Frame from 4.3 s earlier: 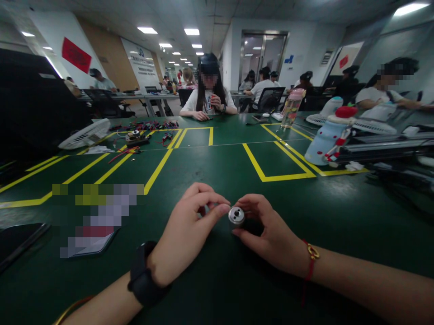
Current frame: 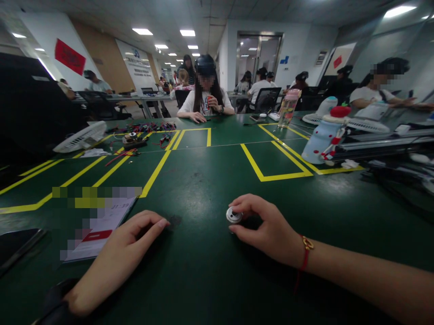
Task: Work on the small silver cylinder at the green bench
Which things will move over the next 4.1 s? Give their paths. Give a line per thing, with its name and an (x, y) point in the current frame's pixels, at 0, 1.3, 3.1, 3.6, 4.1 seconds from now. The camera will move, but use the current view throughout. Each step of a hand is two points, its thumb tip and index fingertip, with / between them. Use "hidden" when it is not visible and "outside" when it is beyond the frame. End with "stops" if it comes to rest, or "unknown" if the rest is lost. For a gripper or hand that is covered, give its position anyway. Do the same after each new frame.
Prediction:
small silver cylinder: (234, 217) (342, 179) (370, 190) (370, 190) hidden
left hand: (168, 224)/(169, 226) (173, 210)/(179, 212) (167, 213)/(172, 219) stops
right hand: (234, 231)/(233, 213) (333, 184)/(340, 171) unknown

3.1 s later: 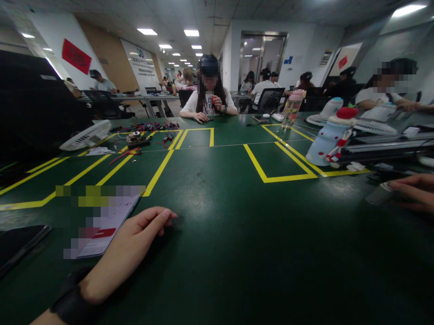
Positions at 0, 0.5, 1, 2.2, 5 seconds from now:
small silver cylinder: (380, 194) (380, 194) hidden (241, 215) (379, 193)
left hand: (170, 213)/(174, 218) (170, 213)/(174, 218) (170, 215)/(175, 219) (229, 209)/(230, 210) (168, 208)/(176, 210)

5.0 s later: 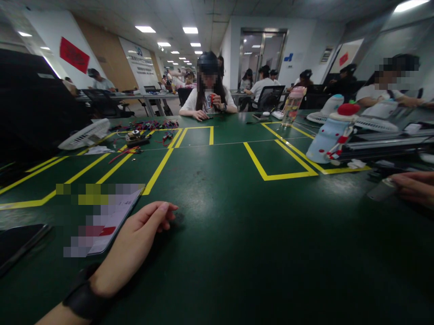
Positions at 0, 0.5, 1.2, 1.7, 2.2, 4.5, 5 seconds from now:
small silver cylinder: (382, 190) (382, 190) (263, 212) (239, 216) (246, 216) (385, 193) (385, 193)
left hand: (168, 206)/(176, 208) (169, 207)/(176, 209) (172, 206)/(176, 209) (227, 214)/(234, 209) (233, 225)/(233, 225) (179, 213)/(180, 218) (179, 215)/(180, 218)

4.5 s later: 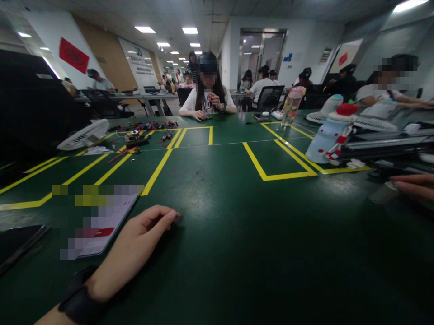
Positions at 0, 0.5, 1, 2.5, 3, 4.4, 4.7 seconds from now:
small silver cylinder: (384, 192) (384, 192) (368, 178) (258, 212) hidden (378, 191) (378, 191)
left hand: (177, 214)/(179, 218) (177, 215)/(178, 219) (178, 215)/(178, 219) (231, 225)/(232, 215) (166, 212)/(169, 213) (170, 217)/(172, 219) (170, 216)/(172, 220)

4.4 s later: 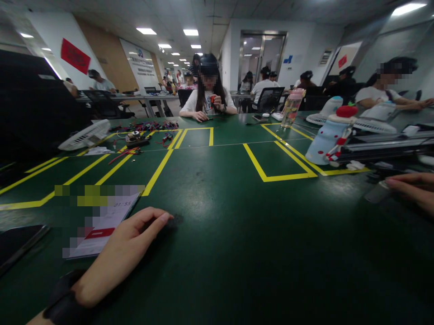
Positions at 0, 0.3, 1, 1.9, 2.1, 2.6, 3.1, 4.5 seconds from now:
small silver cylinder: (377, 192) (377, 192) hidden (240, 219) (242, 222) (244, 217) (370, 190) (367, 192)
left hand: (171, 217)/(173, 219) (171, 217)/(172, 220) (171, 218)/(172, 221) (235, 217)/(242, 209) (241, 212)/(245, 217) (237, 228)/(236, 223) (174, 213)/(177, 212) (177, 217)/(179, 217)

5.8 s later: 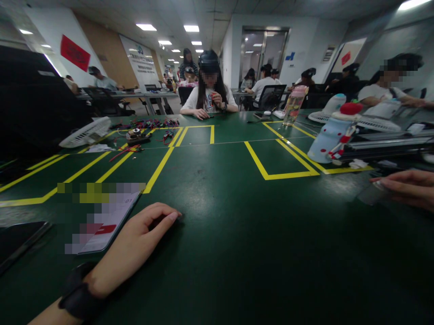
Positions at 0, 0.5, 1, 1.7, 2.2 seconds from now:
small silver cylinder: (371, 192) hidden hidden (262, 210) (236, 217)
left hand: (177, 216)/(180, 216) (178, 217)/(180, 217) (177, 217)/(181, 217) (179, 217)/(182, 218) (223, 215)/(229, 207)

